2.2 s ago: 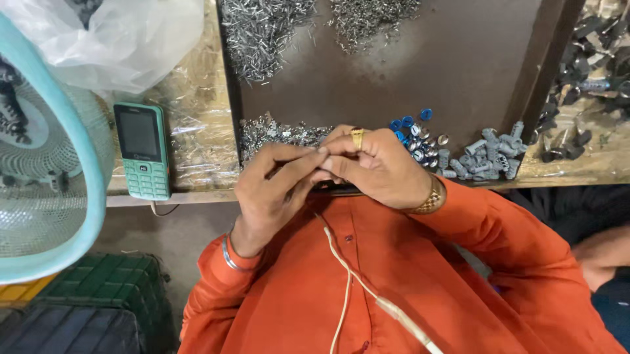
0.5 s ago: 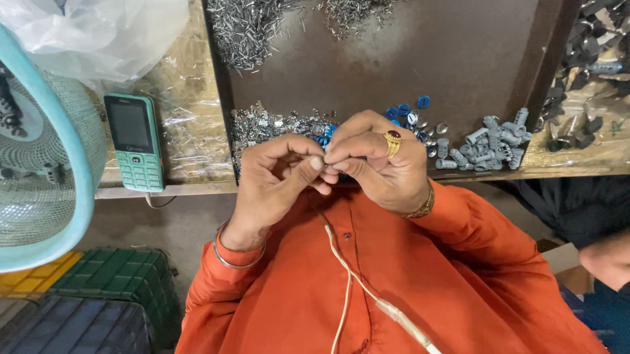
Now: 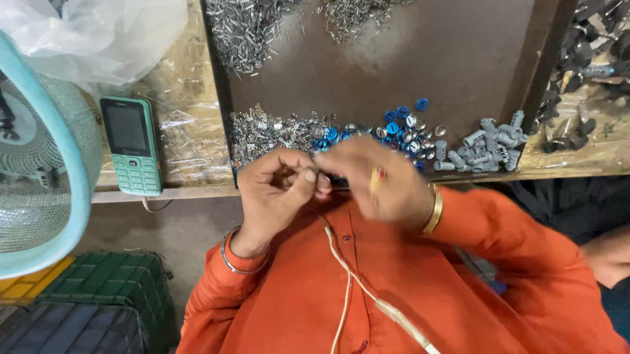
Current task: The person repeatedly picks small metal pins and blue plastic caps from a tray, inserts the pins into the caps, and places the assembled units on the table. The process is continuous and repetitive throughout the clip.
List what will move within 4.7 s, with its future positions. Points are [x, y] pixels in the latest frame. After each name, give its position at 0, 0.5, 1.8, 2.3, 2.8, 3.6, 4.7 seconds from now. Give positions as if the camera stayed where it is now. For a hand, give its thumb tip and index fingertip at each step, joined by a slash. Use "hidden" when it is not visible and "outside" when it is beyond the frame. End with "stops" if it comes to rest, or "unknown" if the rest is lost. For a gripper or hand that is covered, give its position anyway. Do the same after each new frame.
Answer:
small metal lock part: [315, 169] [318, 156] [355, 182] [372, 191] [377, 177] [369, 187] hidden
left hand: [314, 167]/[315, 165] [310, 158]/[305, 157] [352, 181]/[346, 183] [361, 196]/[357, 196] [371, 177]/[369, 177] [371, 189]/[361, 188] [377, 200]/[371, 190]
right hand: [329, 147]/[307, 132] [300, 38]/[302, 29] [364, 181]/[357, 183] [381, 196]/[384, 175] [446, 121]/[443, 103] [387, 188]/[385, 176] [383, 201]/[386, 194]

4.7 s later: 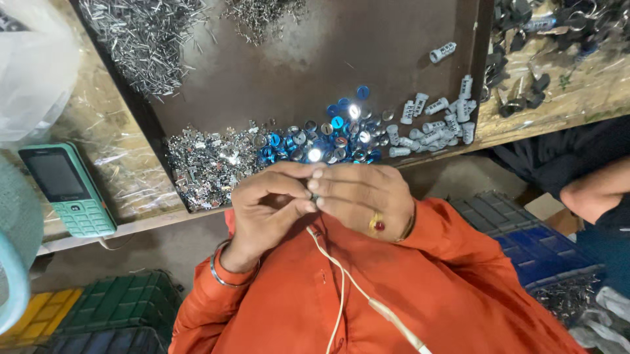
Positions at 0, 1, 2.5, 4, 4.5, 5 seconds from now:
blue cap: hidden hidden hidden [349, 193] [367, 188] [372, 185]
bunch of black-headed keys: hidden hidden hidden hidden [486, 186] [424, 220]
left hand: [319, 198]/[310, 188] [309, 193]/[305, 179] [317, 194]/[321, 181] [350, 195]/[358, 183] [372, 197]/[372, 171] [378, 188]/[376, 166]
right hand: [321, 199]/[317, 193] [334, 179]/[330, 183] [368, 99]/[372, 81] [585, 39]/[598, 22] [492, 191]/[484, 170] [399, 189]/[389, 174]

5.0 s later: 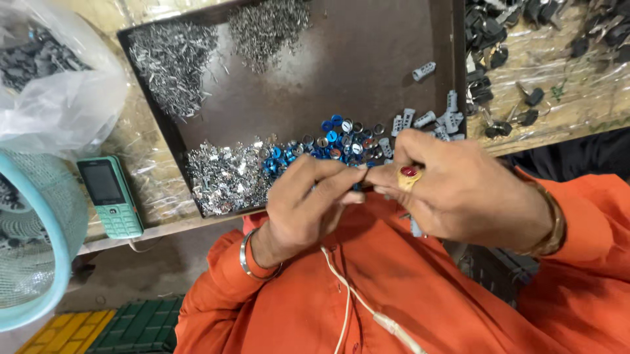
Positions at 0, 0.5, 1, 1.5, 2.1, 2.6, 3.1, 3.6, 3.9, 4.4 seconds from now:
bunch of black-headed keys: [413, 222] [396, 211] hidden hidden hidden hidden hidden hidden hidden hidden
small metal lock part: hidden hidden hidden hidden hidden [278, 170] [290, 166] [292, 167] [271, 177] [251, 171]
left hand: [366, 190]/[359, 167] [392, 196]/[376, 147] [217, 178]/[217, 183] [259, 170]/[248, 160] [256, 166]/[249, 158] [271, 169]/[277, 166] [283, 168]/[289, 172] [287, 171]/[294, 169] [275, 173]/[280, 173] [245, 172]/[242, 176]
right hand: [389, 193]/[379, 179] [383, 170]/[396, 162] [332, 98]/[328, 85] [279, 127]/[270, 121] [321, 57]/[320, 48] [313, 69]/[314, 63] [302, 154]/[296, 150] [314, 166]/[304, 162] [275, 158]/[255, 157] [202, 83]/[191, 73]

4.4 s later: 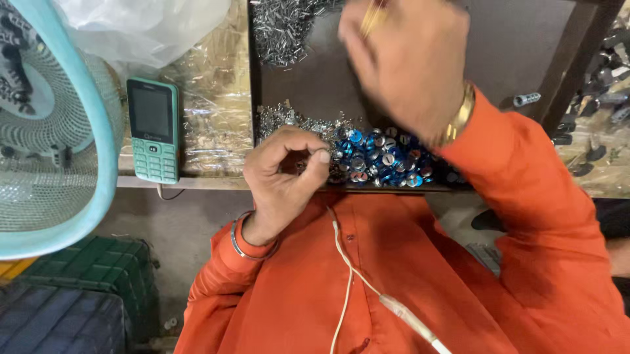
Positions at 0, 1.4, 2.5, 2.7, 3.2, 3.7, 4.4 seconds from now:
grey lock cylinder: [527, 99] [527, 99] [386, 180] [386, 175] [363, 164] [340, 153] hidden
small metal lock part: [327, 150] [365, 170] [380, 179] [383, 184] hidden hidden hidden
left hand: [320, 150]/[314, 153] [361, 170]/[353, 172] [379, 180]/[369, 179] [380, 185]/[369, 184] [388, 160]/[384, 151] [337, 163]/[342, 152] [396, 191]/[405, 174]
right hand: [329, 41]/[327, 27] [381, 180]/[388, 173] [402, 187]/[405, 175] [404, 191]/[406, 182] [415, 159]/[420, 155] [408, 137]/[396, 122] [442, 176]/[460, 169]

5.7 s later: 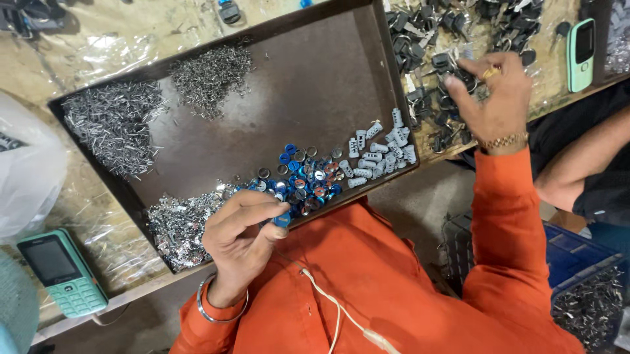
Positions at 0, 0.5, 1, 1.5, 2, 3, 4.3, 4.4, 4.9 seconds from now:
blue cap: [282, 220] [290, 212] [293, 212] [296, 215] hidden hidden hidden hidden hidden
bunch of black-headed keys: hidden hidden hidden [348, 228] [487, 63] hidden hidden hidden hidden
small metal lock part: hidden hidden hidden hidden hidden hidden [265, 203] [250, 215] [217, 213]
left hand: [288, 224]/[281, 205] [290, 221]/[286, 198] [298, 220]/[290, 198] [308, 221]/[296, 200] [314, 224]/[292, 193] [236, 213]/[235, 197] [260, 206]/[267, 201] [253, 212]/[258, 208] [212, 216]/[214, 213]
right hand: [459, 84]/[467, 66] [446, 77]/[457, 52] [491, 108]/[484, 87] [335, 202]/[335, 192] [475, 54]/[470, 52] [255, 98]/[256, 87] [272, 200]/[265, 200] [256, 206]/[237, 209] [179, 102]/[174, 100]

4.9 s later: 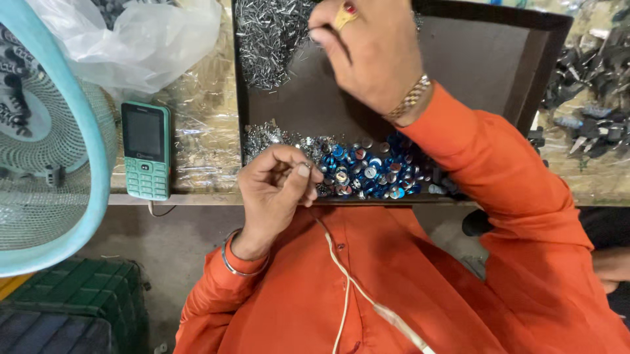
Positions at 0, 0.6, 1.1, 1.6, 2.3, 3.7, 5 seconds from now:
small metal lock part: [307, 164] [325, 169] [322, 157] [319, 157] [343, 173] [347, 190] [358, 198]
left hand: [302, 165]/[304, 163] [320, 170]/[320, 170] [318, 161]/[314, 163] [315, 158]/[317, 157] [338, 175]/[335, 173] [342, 192]/[341, 192] [360, 201]/[352, 200]
right hand: [333, 43]/[333, 40] [320, 40]/[320, 26] [307, 144]/[304, 130] [341, 153]/[341, 147] [356, 175]/[360, 165] [465, 153]/[470, 146] [377, 198]/[377, 189]

